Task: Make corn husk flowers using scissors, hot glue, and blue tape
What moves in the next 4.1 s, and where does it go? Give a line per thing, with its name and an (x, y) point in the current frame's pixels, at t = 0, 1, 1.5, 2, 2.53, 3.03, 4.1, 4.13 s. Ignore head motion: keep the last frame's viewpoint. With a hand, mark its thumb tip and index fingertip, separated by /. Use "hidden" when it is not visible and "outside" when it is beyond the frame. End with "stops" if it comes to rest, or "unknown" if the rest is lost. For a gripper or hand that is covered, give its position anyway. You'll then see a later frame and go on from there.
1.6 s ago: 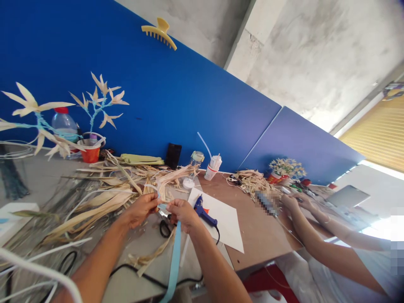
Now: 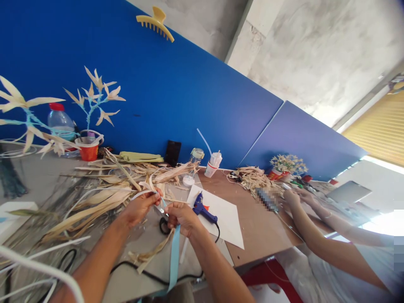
light blue tape strip: (174, 259) (177, 259) (178, 258) (177, 255) (177, 253) (176, 251) (166, 246) (166, 246)
blue hot glue gun: (203, 210) (203, 210) (203, 210) (198, 206) (199, 207) (221, 199) (178, 210) (178, 210)
left hand: (162, 195)/(161, 195) (168, 200)/(164, 206) (168, 203)/(160, 208) (166, 205)/(160, 208) (164, 205)/(162, 206) (164, 203)/(161, 204) (159, 204)/(156, 207) (159, 204)/(156, 207)
right hand: (161, 208)/(167, 212) (168, 209)/(172, 211) (170, 208)/(175, 212) (203, 210)/(200, 205) (206, 218)/(204, 209) (217, 200)/(217, 198) (175, 220)/(173, 216) (175, 221)/(172, 216)

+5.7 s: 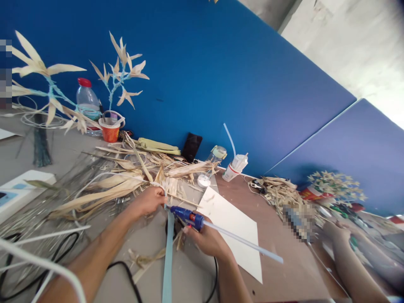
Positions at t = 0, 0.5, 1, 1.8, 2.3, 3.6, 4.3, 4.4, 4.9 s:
light blue tape strip: (169, 257) (169, 257) (169, 256) (174, 254) (171, 255) (174, 259) (174, 263) stops
blue hot glue gun: (189, 218) (189, 218) (208, 215) (218, 225) stops
left hand: (167, 199)/(164, 202) (169, 198)/(163, 203) (169, 198)/(163, 201) (171, 198)/(168, 200) (171, 199)/(167, 202) (175, 201)/(171, 199) (178, 203)/(174, 201) (178, 202)/(173, 201) (176, 201)/(168, 200)
right hand: (184, 226)/(183, 218) (184, 226)/(183, 220) (204, 223)/(207, 223) (167, 201)/(171, 211) (170, 208)/(175, 209) (171, 207)/(177, 209) (177, 208)/(180, 210) (176, 208)/(180, 210) (173, 213)/(177, 214)

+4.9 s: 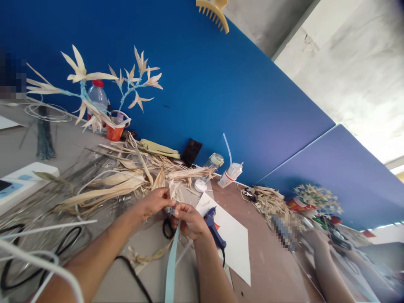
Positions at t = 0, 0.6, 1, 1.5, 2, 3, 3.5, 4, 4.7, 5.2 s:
light blue tape strip: (172, 261) (172, 261) (175, 261) (175, 263) (174, 261) (177, 258) (171, 256) (177, 262) (161, 258) (166, 265)
corn husk flower on white wire stem: (168, 186) (169, 187) (169, 187) (169, 187) (170, 187) (169, 186) (166, 179) (166, 181) (162, 175) (166, 182)
left hand: (177, 202)/(169, 201) (178, 206)/(174, 184) (176, 206)/(179, 188) (178, 203)/(179, 188) (177, 198)/(172, 204) (174, 195)/(168, 200) (170, 188)/(168, 189) (171, 193)/(169, 196) (162, 184)/(164, 189) (170, 195)/(170, 201)
right hand: (175, 213)/(177, 214) (175, 217)/(177, 217) (171, 211)/(178, 214) (172, 212)/(177, 212) (175, 205)/(178, 209) (190, 195)/(184, 205) (176, 208)/(178, 201) (190, 199)/(186, 194) (185, 209)/(180, 204) (172, 223)/(174, 214)

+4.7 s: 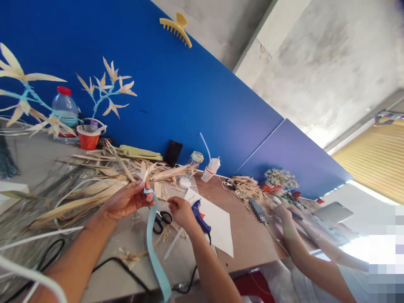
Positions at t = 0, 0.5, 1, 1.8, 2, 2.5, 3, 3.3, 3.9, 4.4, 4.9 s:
black-handled scissors: (160, 219) (159, 220) (165, 214) (174, 232) (171, 229) (171, 228) (171, 225) (171, 225) (168, 224) (167, 223) (165, 227)
corn husk flower on white wire stem: (145, 177) (150, 182) (150, 181) (149, 180) (150, 180) (151, 180) (149, 181) (151, 183) (152, 185) stops
left hand: (146, 184)/(148, 188) (155, 193)/(155, 198) (152, 192)/(153, 196) (153, 188)/(154, 194) (154, 189)/(156, 194) (159, 192)/(160, 193) (161, 191)/(161, 193) (162, 196)/(161, 196) (163, 198)/(161, 199) (164, 199)/(162, 200) (163, 201)/(161, 204)
right hand: (172, 205)/(166, 202) (160, 220)/(162, 212) (169, 218)/(168, 215) (182, 240)/(163, 237) (177, 236)/(159, 234) (174, 235)/(160, 229) (169, 232)/(160, 225) (168, 231)/(161, 224) (163, 232)/(160, 225) (166, 230)/(159, 224) (163, 233)/(157, 229)

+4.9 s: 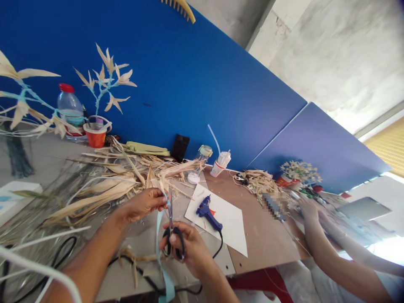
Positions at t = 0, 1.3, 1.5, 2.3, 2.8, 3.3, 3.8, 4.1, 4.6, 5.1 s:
light blue tape strip: (158, 252) (157, 255) (157, 255) (155, 251) (159, 250) (157, 247) (157, 234) stops
black-handled scissors: (172, 229) (173, 230) (172, 230) (175, 209) (167, 206) (164, 211) stops
corn husk flower on white wire stem: (159, 183) (159, 186) (159, 185) (154, 177) (148, 174) (146, 174) (150, 175) (153, 178) (157, 179) (159, 178)
left hand: (170, 200)/(168, 202) (171, 208)/(165, 213) (172, 209)/(165, 216) (163, 182)/(162, 185) (159, 180)/(159, 181) (158, 181)/(156, 181) (161, 184)/(159, 182) (165, 185)/(161, 183) (165, 186)/(166, 184) (168, 186)/(165, 190)
right hand: (170, 236)/(164, 229) (167, 231)/(165, 239) (166, 230)/(162, 237) (166, 211)/(175, 210) (167, 209)/(171, 199) (164, 218)/(161, 204) (167, 194)/(161, 190) (162, 191)/(160, 200) (166, 191)/(167, 196) (169, 188)/(169, 190)

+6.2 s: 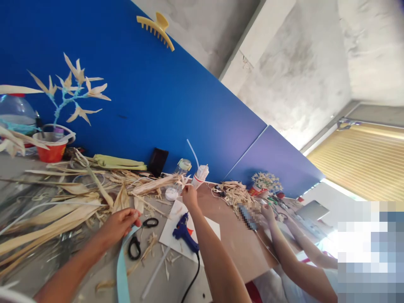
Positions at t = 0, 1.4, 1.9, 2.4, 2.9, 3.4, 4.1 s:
corn husk flower on white wire stem: (125, 202) (123, 201) (120, 197) (117, 196) (119, 196) (113, 197) (128, 198)
left hand: (143, 212)/(141, 219) (140, 212)/(139, 214) (131, 208)/(132, 206) (130, 208)/(130, 205) (126, 203)/(127, 204) (115, 198)/(114, 199) (129, 202)/(131, 203)
right hand: (185, 190)/(181, 190) (195, 191)/(191, 189) (151, 196)/(149, 191) (150, 181)/(146, 182) (136, 170)/(137, 163) (124, 197)/(125, 192) (137, 185)/(141, 191)

